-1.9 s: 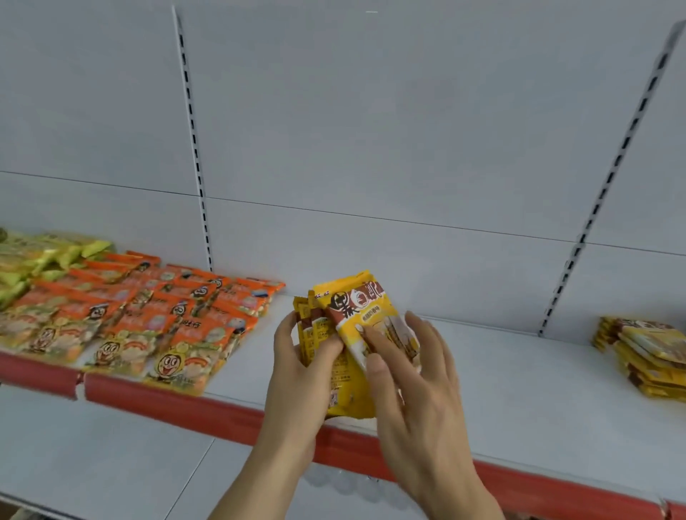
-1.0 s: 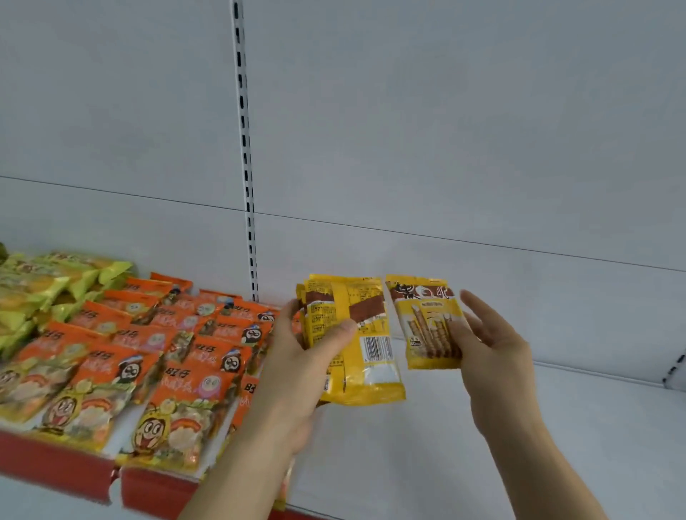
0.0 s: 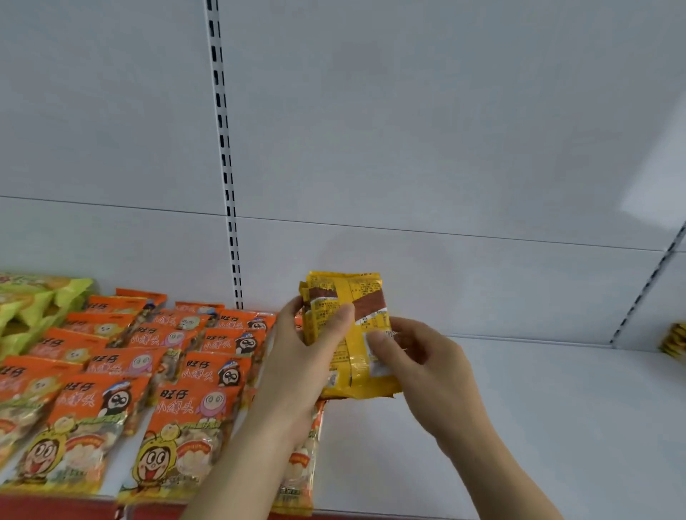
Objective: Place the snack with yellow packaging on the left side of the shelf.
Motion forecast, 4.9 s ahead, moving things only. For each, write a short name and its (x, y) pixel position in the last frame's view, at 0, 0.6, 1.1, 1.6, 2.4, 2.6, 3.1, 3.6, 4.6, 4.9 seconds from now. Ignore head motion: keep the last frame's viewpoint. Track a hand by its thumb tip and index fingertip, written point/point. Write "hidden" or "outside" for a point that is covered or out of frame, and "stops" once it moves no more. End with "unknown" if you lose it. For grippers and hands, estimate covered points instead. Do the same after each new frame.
yellow wafer roll packet: (352, 333) (395, 326) (396, 320) (414, 311) (379, 339) (376, 341) (376, 345) (375, 351) stops
yellow wafer roll packet: hidden (334, 305) (353, 287) (359, 340) (328, 300) (335, 300) (372, 303) (390, 327) (388, 333) (388, 333)
yellow wafer roll packet: hidden hidden hidden (331, 310) (283, 311) (289, 312) (324, 319) (312, 321) (420, 282) (369, 303)
yellow wafer roll packet: hidden hidden hidden hidden hidden hidden hidden hidden (346, 326) (353, 348)
left hand: (351, 303)/(323, 288) (331, 301)/(331, 291) (364, 307)/(342, 286) (352, 297)/(338, 280) (317, 309)/(266, 273) (324, 309)/(276, 273) (358, 321)/(317, 278) (309, 316)/(274, 278) (330, 309)/(325, 275) (351, 296)/(357, 283)
right hand: (375, 329)/(371, 326) (407, 349)/(396, 337) (431, 341)/(407, 324) (409, 319)/(411, 272) (389, 341)/(385, 345) (386, 342)/(380, 341) (378, 309)/(377, 327) (399, 324)/(402, 300) (426, 296)/(439, 298) (376, 324)/(362, 306)

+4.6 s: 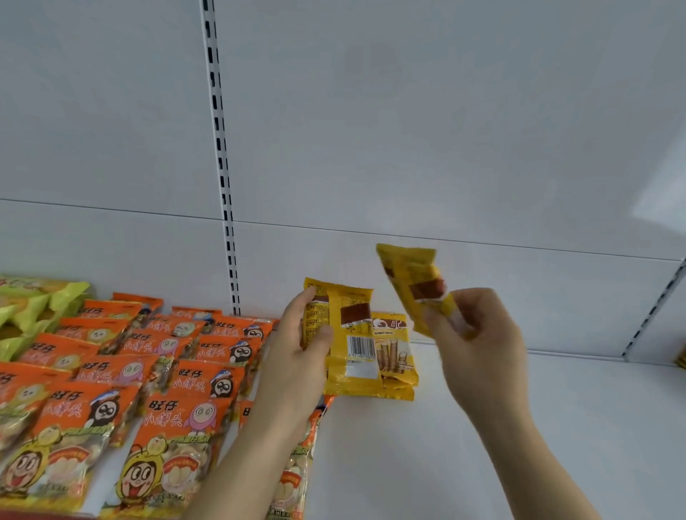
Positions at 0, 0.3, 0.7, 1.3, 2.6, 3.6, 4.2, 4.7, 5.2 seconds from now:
yellow wafer roll packet: (420, 292) (367, 313) (425, 308) (381, 339) (376, 342) hidden hidden hidden hidden
yellow wafer roll packet: (342, 337) (348, 362) (324, 326) (329, 336) (408, 305) (383, 332) stops
left hand: (326, 318)/(322, 283) (347, 307)/(354, 293) (307, 306)/(301, 279) (316, 327)/(294, 285) (352, 322)/(343, 271) (406, 342)/(390, 313) outside outside outside
right hand: (427, 307)/(441, 309) (373, 337)/(359, 316) (438, 306)/(446, 283) (395, 334)/(395, 325) (424, 313)/(432, 282) (441, 356)/(455, 325) outside outside outside

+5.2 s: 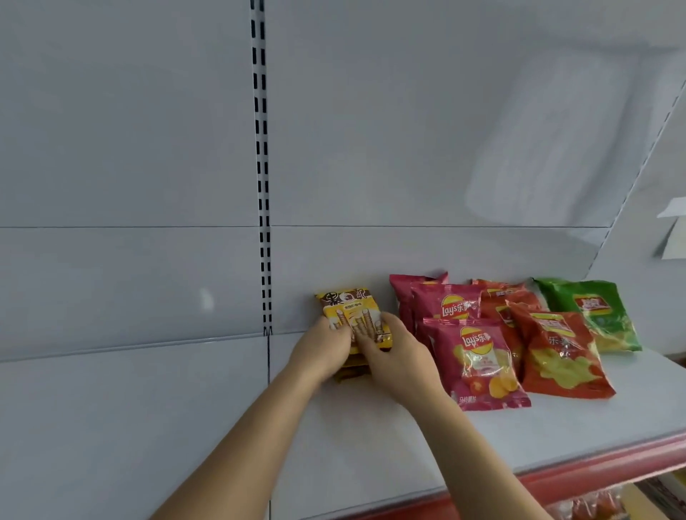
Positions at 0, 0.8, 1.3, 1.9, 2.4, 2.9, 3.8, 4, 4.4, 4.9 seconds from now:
yellow wafer roll packet: (355, 316) (230, 343) outside outside outside hidden hidden outside stops
left hand: (350, 322)/(353, 326) (216, 364)/(214, 330) outside outside outside outside outside outside outside outside
right hand: (361, 329)/(380, 309) (247, 346)/(231, 364) outside outside outside outside outside outside outside outside

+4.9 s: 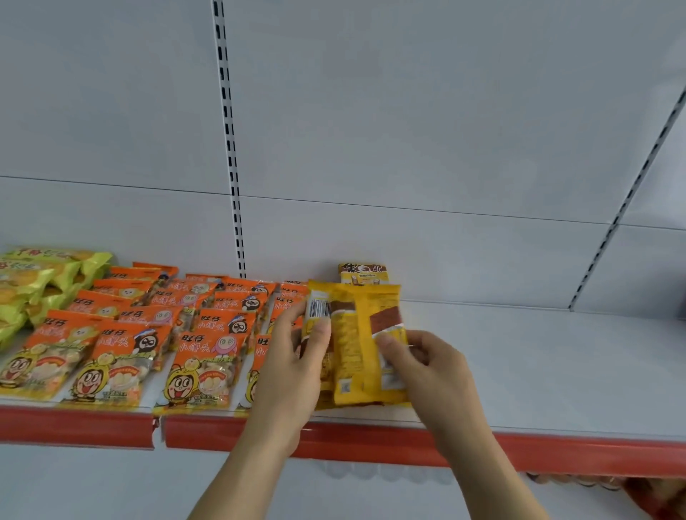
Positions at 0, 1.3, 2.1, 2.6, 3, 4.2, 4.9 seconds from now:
yellow wafer roll packet: (369, 343) (371, 353) (374, 363) (377, 372) (377, 372) (377, 372) hidden
yellow wafer roll packet: (318, 332) (313, 326) (363, 314) (374, 322) (385, 338) (398, 305) (376, 344)
yellow wafer roll packet: hidden hidden hidden (322, 335) (335, 371) (320, 334) (323, 336)
left hand: (329, 314)/(313, 292) (286, 318)/(276, 294) (346, 296)/(344, 289) (325, 303)/(318, 287) (342, 302)/(345, 295) (323, 303)/(318, 295) (308, 316)/(304, 296)
right hand: (380, 332)/(380, 343) (384, 350)/(385, 340) (351, 334)/(362, 329) (387, 332)/(387, 296) (419, 319)/(406, 303) (424, 301)/(437, 272) (372, 337)/(376, 315)

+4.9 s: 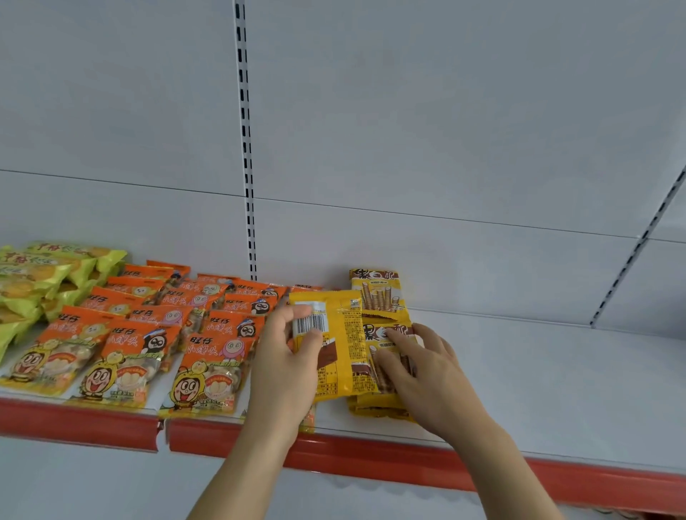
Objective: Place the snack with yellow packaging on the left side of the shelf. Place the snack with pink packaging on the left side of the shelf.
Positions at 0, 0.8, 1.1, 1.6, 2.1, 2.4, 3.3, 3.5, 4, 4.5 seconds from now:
yellow wafer roll packet: (386, 356) (385, 390) (385, 390) hidden hidden hidden hidden hidden hidden hidden
yellow wafer roll packet: (331, 343) (372, 317) (387, 328) (406, 362) (390, 339) (389, 348) (371, 347) stops
left hand: (316, 324)/(313, 303) (351, 304)/(363, 287) (355, 304)/(330, 277) (386, 335)/(387, 324) (381, 331)/(367, 314) (382, 339)/(362, 332) (460, 363)/(439, 328) (568, 392)/(534, 339) outside outside
right hand: (381, 348)/(386, 325) (393, 336)/(393, 307) (423, 339)/(411, 315) (439, 311)/(454, 284) (420, 340)/(416, 320) (400, 363)/(401, 336) (501, 386)/(522, 338) (614, 427)/(637, 377) outside outside

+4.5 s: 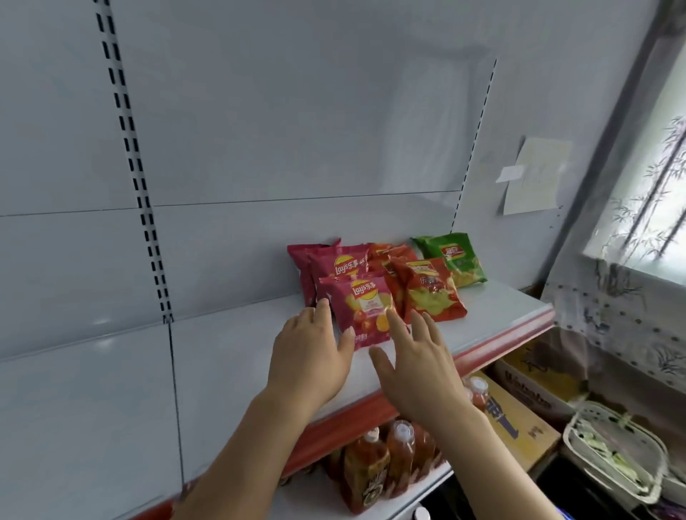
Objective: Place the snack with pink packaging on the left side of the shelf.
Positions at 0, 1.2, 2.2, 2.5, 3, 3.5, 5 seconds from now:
pink Lay's chip bag: (361, 308) (272, 304) (167, 333) (64, 360) hidden hidden hidden
pink Lay's chip bag: (341, 268) (354, 255) (222, 322) (148, 340) outside outside outside
pink Lay's chip bag: (307, 268) (307, 268) (310, 262) (239, 293) outside outside outside
left hand: (351, 321)/(323, 289) (259, 297)/(236, 292) (218, 302)/(166, 312) (154, 323)/(76, 331) outside unknown
right hand: (372, 340)/(393, 299) (361, 270)/(374, 237) (307, 275)/(315, 240) (246, 322)/(243, 255) outside outside outside

